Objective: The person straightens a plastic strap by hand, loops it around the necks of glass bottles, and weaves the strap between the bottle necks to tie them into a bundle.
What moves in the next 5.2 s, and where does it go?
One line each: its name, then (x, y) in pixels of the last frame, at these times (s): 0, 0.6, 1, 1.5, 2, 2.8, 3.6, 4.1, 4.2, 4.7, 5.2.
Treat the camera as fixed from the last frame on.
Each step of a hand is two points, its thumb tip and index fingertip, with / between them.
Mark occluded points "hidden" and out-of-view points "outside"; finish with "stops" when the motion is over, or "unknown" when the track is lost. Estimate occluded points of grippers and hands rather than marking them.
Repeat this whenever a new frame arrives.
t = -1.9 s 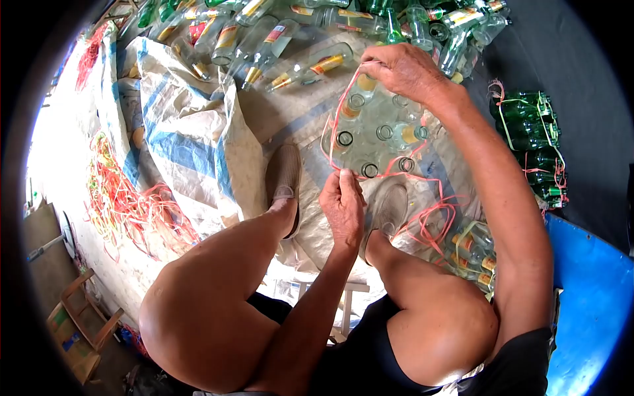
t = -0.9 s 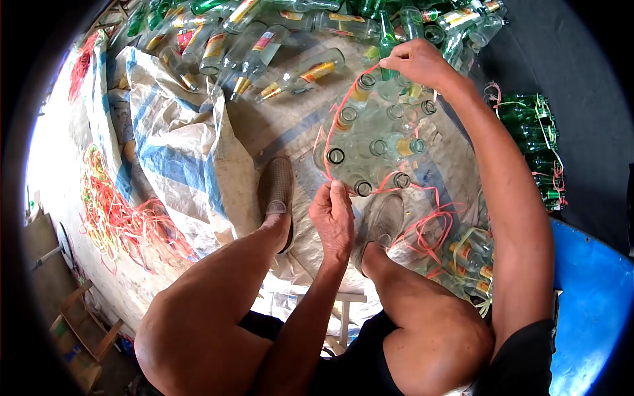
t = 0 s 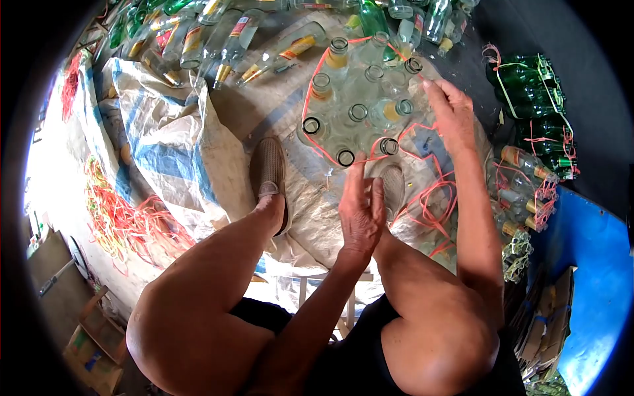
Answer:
pink plastic strap: (327, 156) (365, 159) stops
left hand: (378, 179)/(361, 155) (385, 152)/(376, 129) (384, 151)/(376, 129) (382, 153)/(375, 130) (383, 153)/(374, 130) (383, 156)/(371, 129) (384, 163)/(375, 150) (382, 153)/(369, 128) (380, 154)/(374, 134) (381, 154)/(371, 129) (389, 155)/(373, 131)
right hand: (426, 84)/(424, 92) (421, 112)/(420, 112) (418, 121)/(419, 115) (411, 148)/(413, 137) (397, 164)/(397, 158) (384, 174)/(384, 169) (373, 146)/(366, 145) (375, 133)/(378, 127) (374, 132)/(379, 126) (375, 129)/(383, 123) (378, 129)/(390, 119)

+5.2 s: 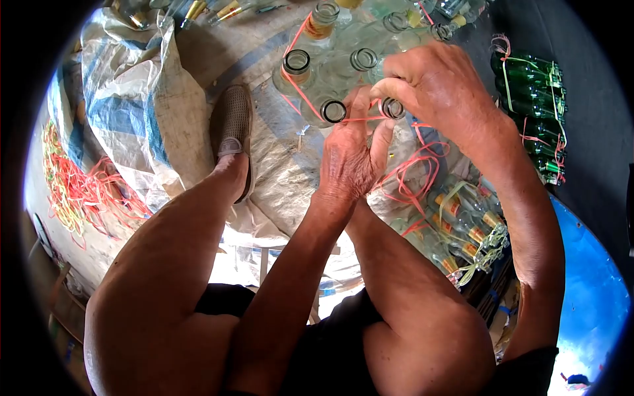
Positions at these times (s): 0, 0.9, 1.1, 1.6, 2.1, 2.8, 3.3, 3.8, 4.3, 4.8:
pink plastic strap: (363, 119) (363, 119) (363, 119) (361, 119) (366, 119) (364, 129) (340, 123) (351, 124) (355, 119) (360, 116)
left hand: (392, 123)/(376, 89) (390, 116)/(376, 91) (390, 116)/(376, 91) (387, 125)/(374, 99) (394, 145)/(398, 153) (351, 131)/(345, 142) (339, 125)/(336, 127) (344, 124)/(351, 138) (355, 122)/(367, 127) (359, 125)/(368, 132)
right hand: (387, 88)/(403, 80) (413, 108)/(417, 109) (409, 119)/(410, 123) (394, 153)/(392, 157) (372, 193)/(370, 206) (408, 119)/(394, 112) (361, 113)/(358, 115) (364, 105)/(355, 99) (386, 86)/(383, 70) (406, 86)/(406, 48)

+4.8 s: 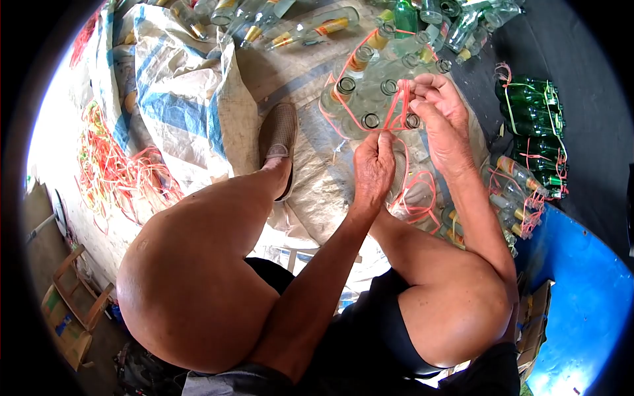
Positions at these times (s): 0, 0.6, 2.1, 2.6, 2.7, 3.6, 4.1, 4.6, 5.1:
pink plastic strap: (387, 126) (388, 125) (379, 132) (386, 125) (388, 121) (381, 120) (376, 123) (374, 125) (353, 116)
left hand: (386, 134)/(392, 141) (383, 132)/(393, 138) (370, 151)/(370, 151) (377, 143)/(369, 144) (376, 137)/(370, 137) (358, 109)/(355, 106) (352, 121)/(348, 122) (348, 117)/(341, 118) (350, 113)/(342, 116)
right hand: (417, 102)/(416, 78) (403, 101)/(385, 81) (396, 125)/(382, 78) (387, 126)/(381, 80) (385, 127)/(380, 81) (381, 124)/(377, 85) (385, 119)/(377, 82) (381, 121)/(374, 83) (380, 112)/(357, 111)

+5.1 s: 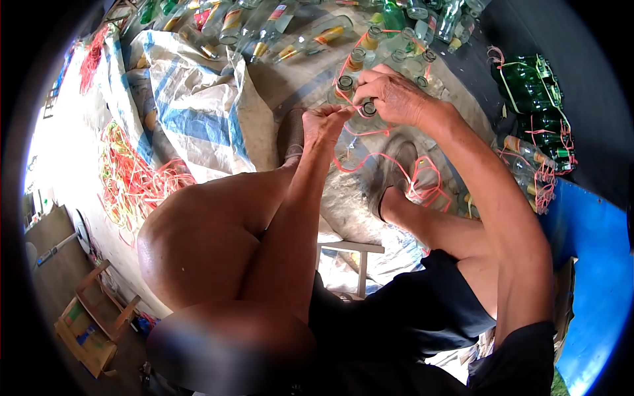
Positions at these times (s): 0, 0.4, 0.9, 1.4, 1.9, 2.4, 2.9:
right hand: (379, 102)/(359, 103) (383, 99)/(355, 103) (381, 100)/(361, 102) (380, 94)/(376, 90) (400, 79)/(399, 73) (393, 71)/(395, 65) (387, 70)/(384, 67)

